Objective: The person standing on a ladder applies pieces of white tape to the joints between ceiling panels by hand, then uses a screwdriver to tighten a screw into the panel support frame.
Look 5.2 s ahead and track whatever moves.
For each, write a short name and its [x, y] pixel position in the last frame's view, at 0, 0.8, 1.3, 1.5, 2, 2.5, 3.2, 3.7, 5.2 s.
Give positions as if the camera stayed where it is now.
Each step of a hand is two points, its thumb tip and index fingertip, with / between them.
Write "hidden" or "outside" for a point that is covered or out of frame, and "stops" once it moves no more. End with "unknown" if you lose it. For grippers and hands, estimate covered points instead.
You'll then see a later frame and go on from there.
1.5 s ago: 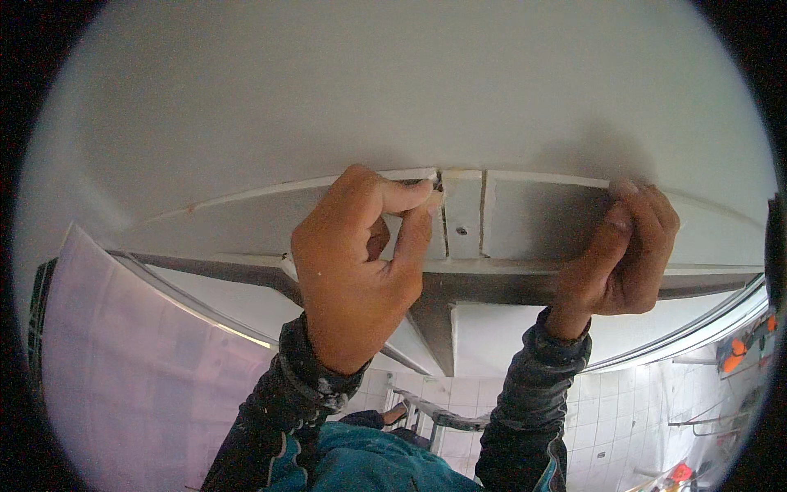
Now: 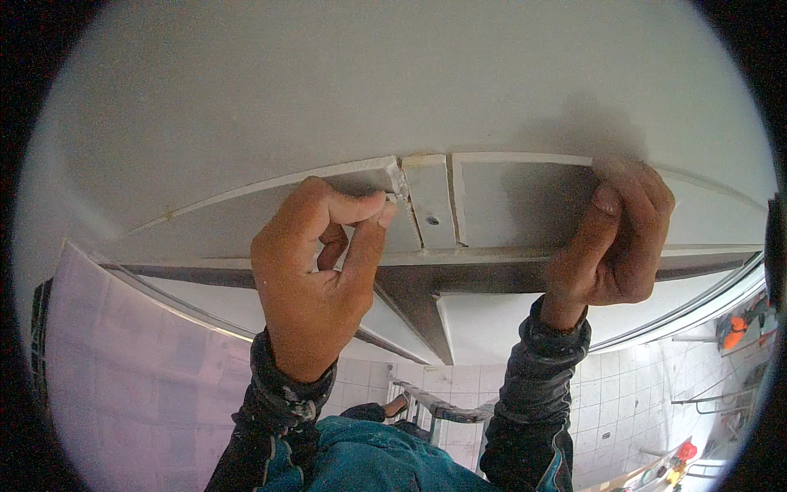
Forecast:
left hand: [382, 212]/[377, 204] [375, 210]/[374, 208] [380, 203]/[382, 198] [385, 209]/[384, 203] [390, 214]/[384, 212] [385, 212]/[383, 209] [388, 218]/[386, 216] [386, 226]/[380, 228] [386, 222]/[382, 223]
right hand: [617, 193]/[608, 164] [604, 181]/[597, 153] [599, 172]/[596, 149] [593, 173]/[597, 152] [605, 184]/[600, 161] [600, 182]/[594, 158] [598, 182]/[592, 157] [598, 185]/[593, 157] [597, 184]/[596, 150]

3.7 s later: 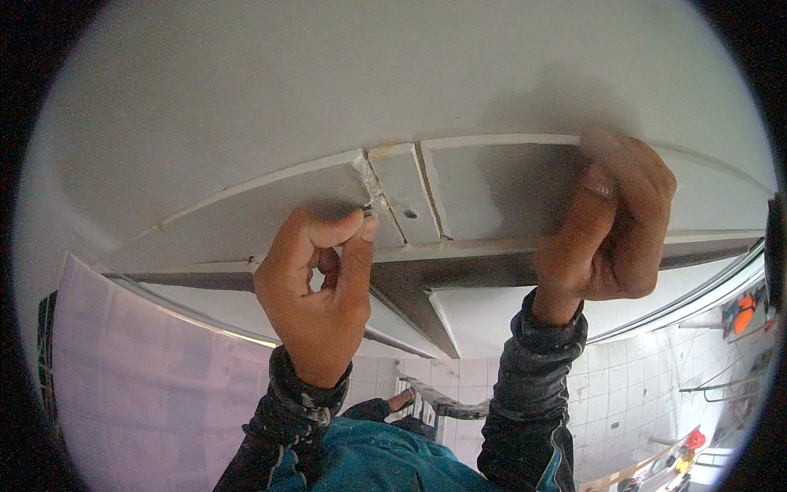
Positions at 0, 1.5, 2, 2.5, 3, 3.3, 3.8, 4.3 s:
small metal blade: [368, 212] [370, 207] [370, 214] [377, 213] [379, 215] [377, 222] [381, 217] [385, 217]
right hand: [602, 171]/[596, 139] [602, 170]/[599, 130] [607, 171]/[603, 132] [604, 170]/[603, 127] [608, 178]/[600, 130] [611, 174]/[599, 129] [615, 169]/[605, 125] [618, 158]/[612, 116]

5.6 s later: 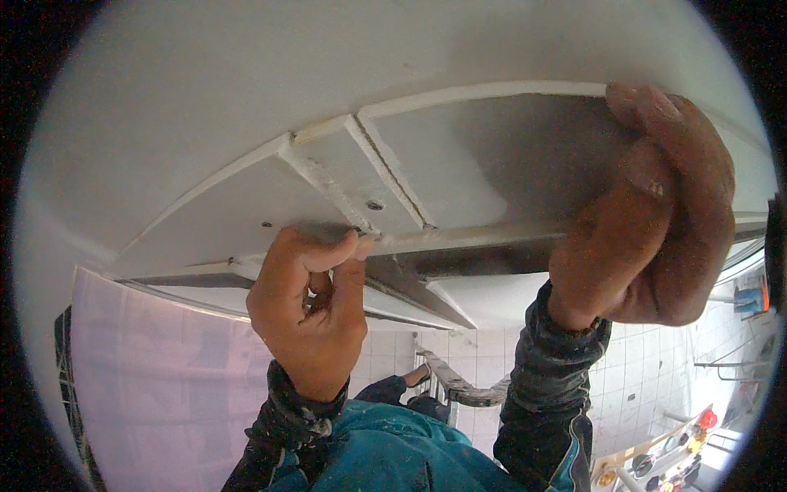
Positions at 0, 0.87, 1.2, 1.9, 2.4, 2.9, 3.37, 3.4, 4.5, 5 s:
small metal blade: [362, 232] [360, 245] [366, 243] [308, 339] [269, 349] [286, 358] [307, 370] [312, 370] [282, 354] [290, 352]
left hand: [358, 247]/[351, 251] [356, 256]/[347, 262] [355, 256]/[349, 260] [306, 345]/[296, 348] [269, 354]/[264, 356] [283, 362]/[280, 363] [307, 375]/[301, 375] [309, 375]/[303, 375] [279, 360]/[277, 359] [291, 358]/[289, 348]
right hand: [664, 167]/[657, 100] [683, 170]/[680, 107] [679, 185]/[675, 114] [429, 284]/[443, 282] [420, 259]/[432, 261] [436, 413]/[445, 403] [390, 317]/[407, 208] [388, 314]/[405, 202] [400, 316]/[428, 243] [413, 325]/[427, 280]

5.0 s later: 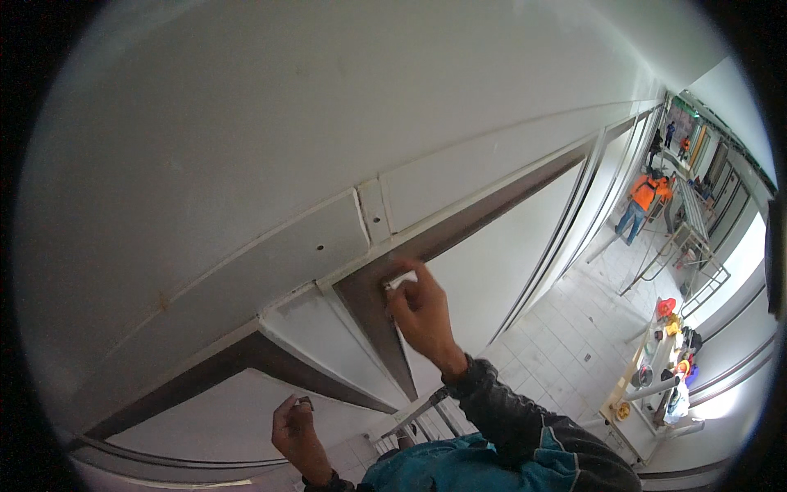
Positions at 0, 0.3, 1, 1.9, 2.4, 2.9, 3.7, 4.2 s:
small metal blade: [303, 400] [371, 369] [465, 341] [406, 381] [413, 384] [445, 398] hidden hidden
left hand: [307, 403]/[299, 400] [368, 373]/[362, 370] [390, 274]/[366, 224] [408, 388]/[404, 377] [366, 365]/[361, 348] [316, 349]/[305, 336] [344, 428]/[339, 424] [338, 485]/[337, 486]
right hand: [392, 296]/[388, 264] [384, 385]/[376, 370] [472, 345]/[469, 344] [412, 385]/[414, 382] [418, 387]/[419, 386] [447, 400]/[447, 400] [445, 265]/[439, 259] [453, 262]/[441, 260]

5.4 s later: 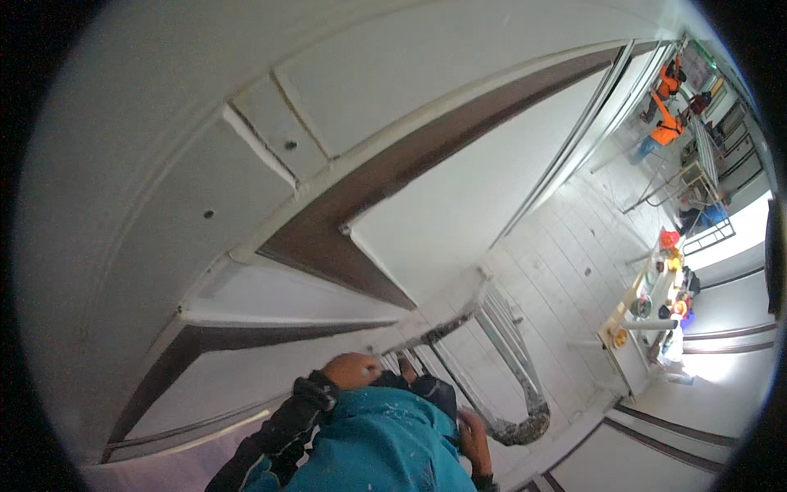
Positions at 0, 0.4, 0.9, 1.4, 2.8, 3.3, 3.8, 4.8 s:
orange and black screwdriver: hidden hidden hidden hidden [417, 237] [420, 241] [406, 239] [385, 238]
small dark screw: [290, 145] [290, 145] [290, 145] [290, 145] [290, 145] [290, 145] [289, 136] [268, 121]
left hand: [376, 376]/[374, 371] [461, 385]/[460, 378] [468, 392]/[470, 384] [461, 419]/[463, 417] [345, 177]/[384, 139] [336, 179]/[375, 139] [326, 179]/[353, 149] [325, 178]/[337, 155]
right hand: [460, 422]/[458, 413] [446, 428]/[448, 424] [454, 419]/[455, 421] [464, 424]/[461, 433] [453, 306]/[423, 239] [449, 313]/[418, 247] [443, 313]/[417, 239] [418, 324]/[399, 251]

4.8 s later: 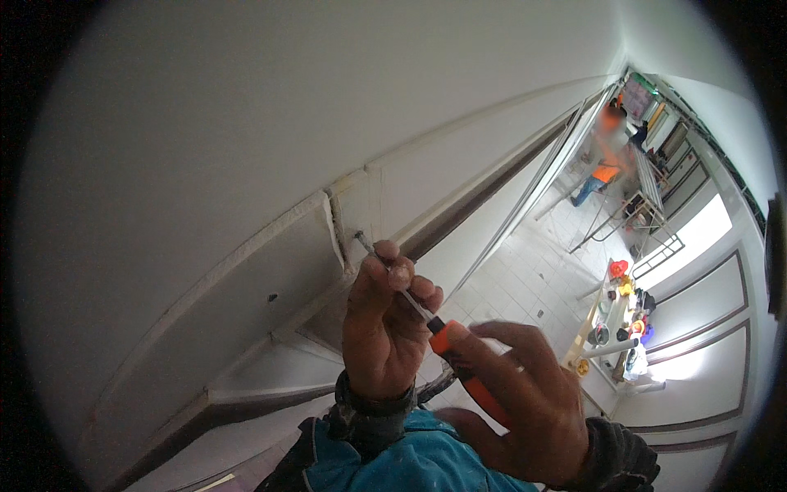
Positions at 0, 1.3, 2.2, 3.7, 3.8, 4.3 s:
orange and black screwdriver: [439, 328] [452, 327] [452, 327] [518, 359] [528, 366] [505, 371]
small dark screw: [358, 234] [365, 237] [355, 242] [360, 254] [360, 254] hidden
left hand: [376, 277]/[383, 256] [374, 276]/[380, 245] [375, 276]/[375, 248] [345, 327]/[331, 287] [359, 335]/[317, 293] [383, 285]/[348, 229]
right hand: [467, 387]/[456, 339] [484, 375]/[454, 342] [483, 372]/[456, 335] [543, 397]/[538, 343] [551, 393]/[546, 354] [519, 390]/[508, 370]

